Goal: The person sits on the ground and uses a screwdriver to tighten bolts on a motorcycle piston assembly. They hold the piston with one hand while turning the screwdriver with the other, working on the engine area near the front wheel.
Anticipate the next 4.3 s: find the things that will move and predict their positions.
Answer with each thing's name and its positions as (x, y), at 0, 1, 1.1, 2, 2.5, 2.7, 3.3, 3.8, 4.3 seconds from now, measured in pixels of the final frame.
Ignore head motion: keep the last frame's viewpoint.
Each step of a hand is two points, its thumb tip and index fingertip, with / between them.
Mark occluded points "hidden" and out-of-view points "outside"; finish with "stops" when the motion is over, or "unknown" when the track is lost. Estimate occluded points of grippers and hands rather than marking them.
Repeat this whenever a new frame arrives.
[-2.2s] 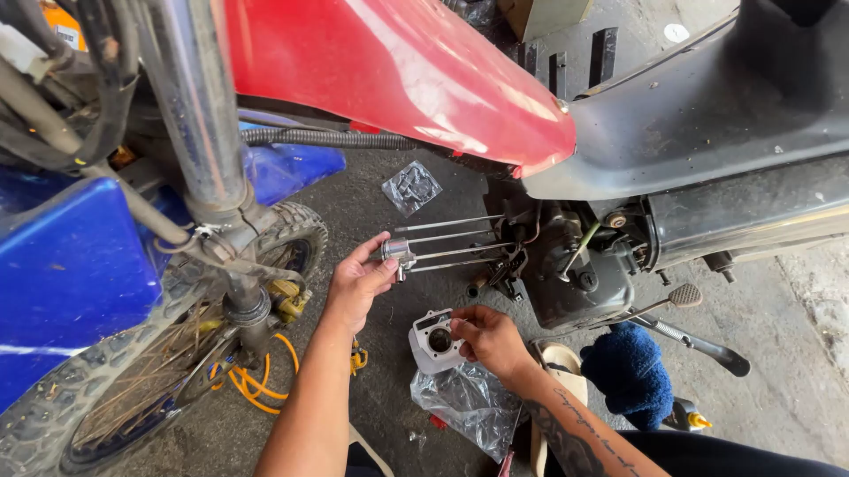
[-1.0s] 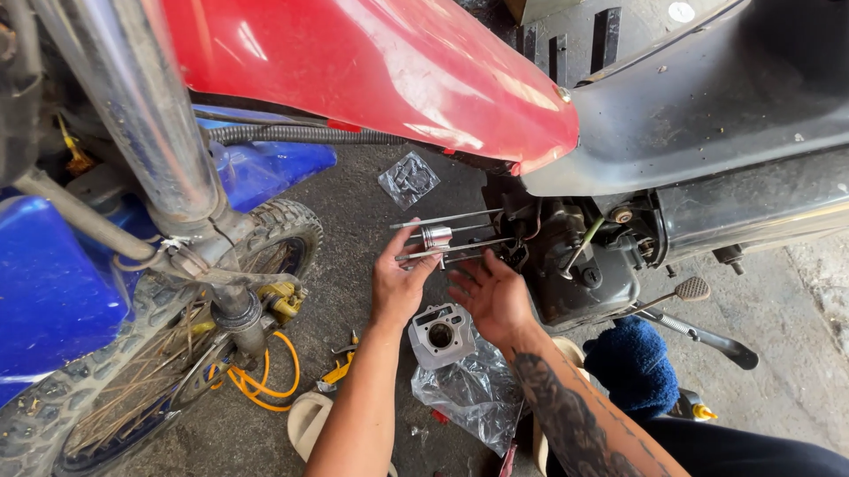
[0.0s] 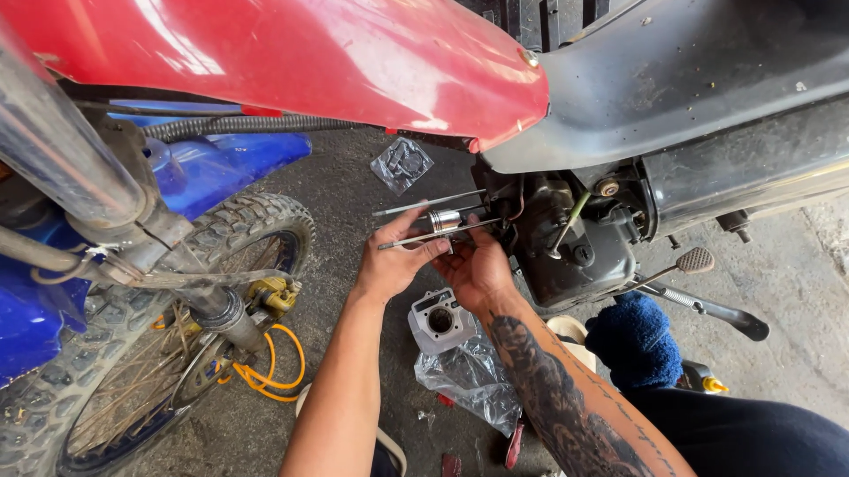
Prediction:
silver piston: (444, 221) (457, 215) (458, 214) (455, 212) (463, 217) (463, 215) (470, 217) stops
left hand: (450, 245)/(428, 201) (444, 223)/(439, 219) (443, 223)/(438, 222) (482, 254)/(476, 231) (465, 248)/(461, 196) (470, 249)/(459, 198) (480, 245)/(465, 199) (475, 245)/(465, 197) (475, 243)/(474, 193)
right hand: (476, 212)/(459, 227) (481, 218)/(471, 219) (477, 221)/(470, 222) (486, 221)/(473, 220) (487, 220)/(477, 221) (487, 220)/(475, 220) (490, 218)/(479, 216) stops

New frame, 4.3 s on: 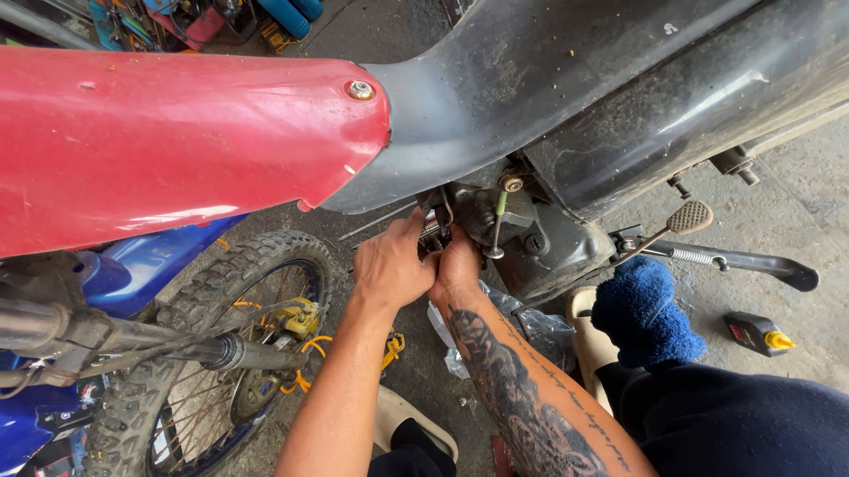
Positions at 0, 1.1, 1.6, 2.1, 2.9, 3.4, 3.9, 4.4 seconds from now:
left hand: (431, 259)/(421, 209) (441, 247)/(421, 209) (440, 242)/(420, 207) (430, 248)/(422, 209) (432, 245)/(425, 209) (433, 249)/(430, 211) (441, 254)/(427, 223) (437, 255)/(426, 228)
right hand: (451, 222)/(449, 222) (458, 219)/(450, 219) (460, 223)/(446, 221) (441, 272)/(439, 244) (416, 297)/(440, 238) (441, 420)/(435, 384) (500, 354)/(500, 356) (496, 353)/(499, 357)

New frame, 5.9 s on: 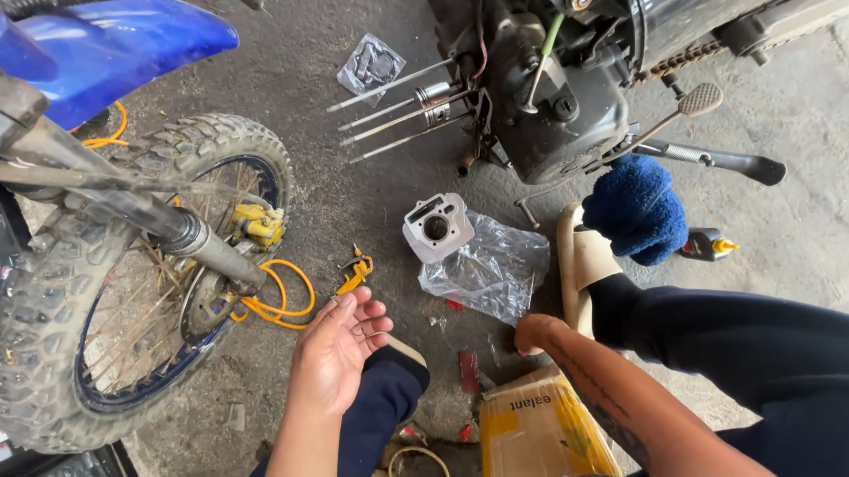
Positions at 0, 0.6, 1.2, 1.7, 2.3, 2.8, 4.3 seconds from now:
silver piston: (434, 102) (434, 102) (434, 102) (418, 87) (419, 87) (425, 86) (416, 92)
red-handled screwdriver: hidden hidden (493, 241) (455, 177) (449, 169) (455, 165) (393, 250)
left hand: (342, 304)/(365, 295) (364, 324)/(369, 286) (416, 151)/(412, 159) (412, 92)/(427, 129) (411, 76)/(421, 107) (415, 71)/(421, 100) (346, 194)/(417, 189)
right hand: (526, 348)/(533, 344) (520, 334)/(534, 324) (504, 263)/(508, 228) (467, 216)/(471, 163) (464, 213)/(466, 159) (465, 204)/(466, 156) (416, 258)/(439, 255)

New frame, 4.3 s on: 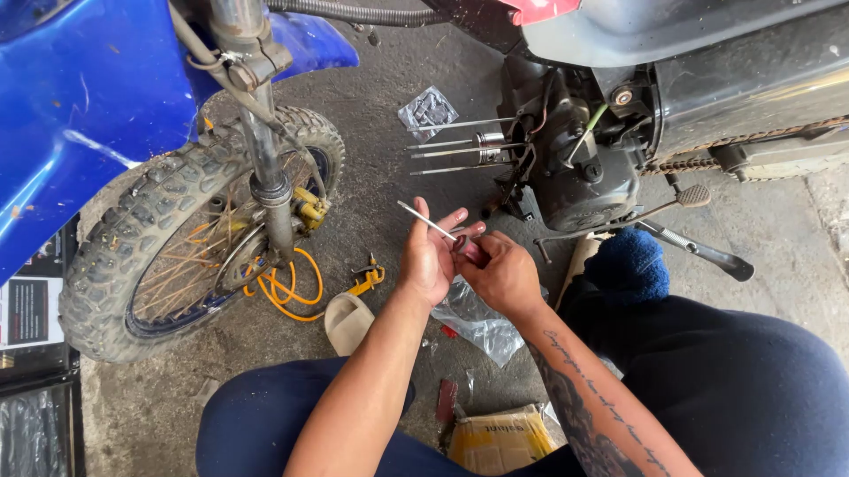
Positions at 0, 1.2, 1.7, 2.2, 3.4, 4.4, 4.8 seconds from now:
red-handled screwdriver: (456, 241) (511, 246) (510, 247) (512, 247) (517, 211) (510, 203) (508, 207)
left hand: (414, 199)/(464, 213) (486, 161)/(484, 157) (485, 159)/(483, 157) (485, 159)/(480, 158) (484, 163)/(467, 157) stops
right hand: (457, 262)/(475, 265) (493, 261)/(495, 263) (494, 263)/(494, 264) (495, 265)/(496, 267) (514, 234)/(519, 201) (503, 224)/(509, 190) (505, 227)/(509, 196)

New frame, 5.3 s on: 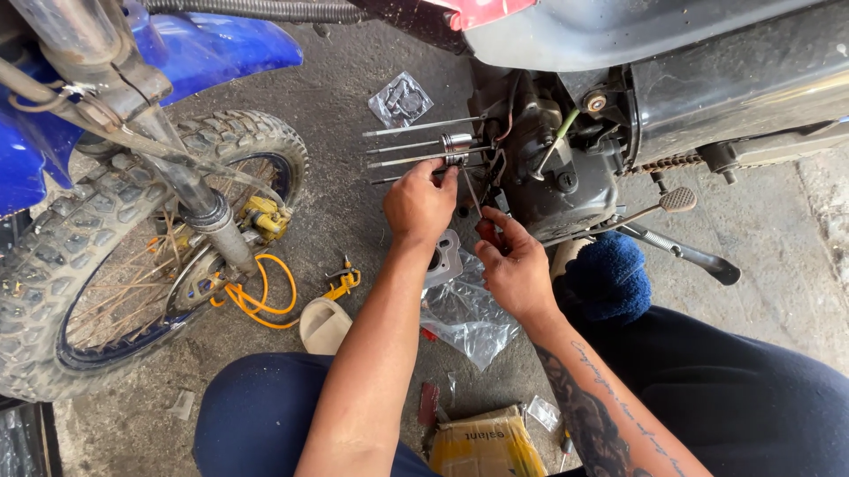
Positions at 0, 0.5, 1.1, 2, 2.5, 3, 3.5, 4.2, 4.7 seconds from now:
left hand: (452, 174)/(440, 165) (451, 173)/(440, 166) (450, 169)/(454, 160) (451, 171)/(456, 165) (449, 170)/(457, 163) (451, 170)/(456, 168) (451, 170)/(455, 171) (456, 171)/(442, 167) (456, 172)/(437, 142)

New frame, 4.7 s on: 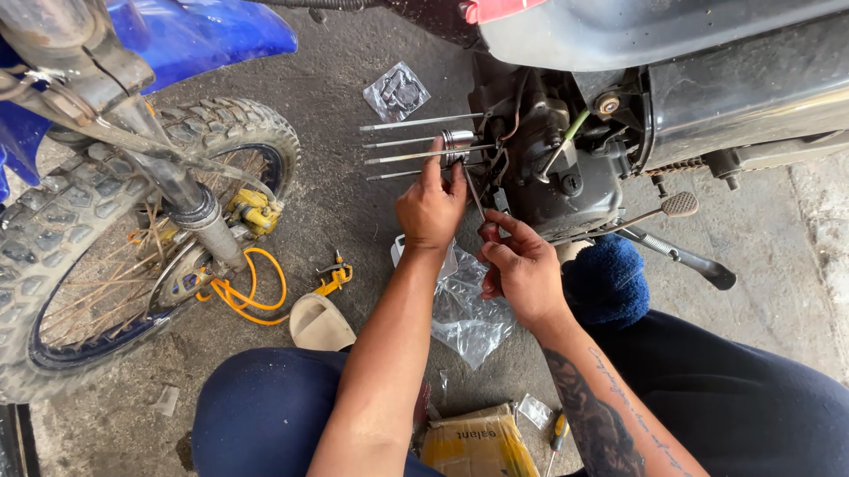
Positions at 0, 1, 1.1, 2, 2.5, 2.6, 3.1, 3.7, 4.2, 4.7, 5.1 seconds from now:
left hand: (456, 169)/(437, 138) (458, 170)/(446, 174) (458, 169)/(443, 172) (454, 171)/(459, 168) (455, 172)/(455, 170) stops

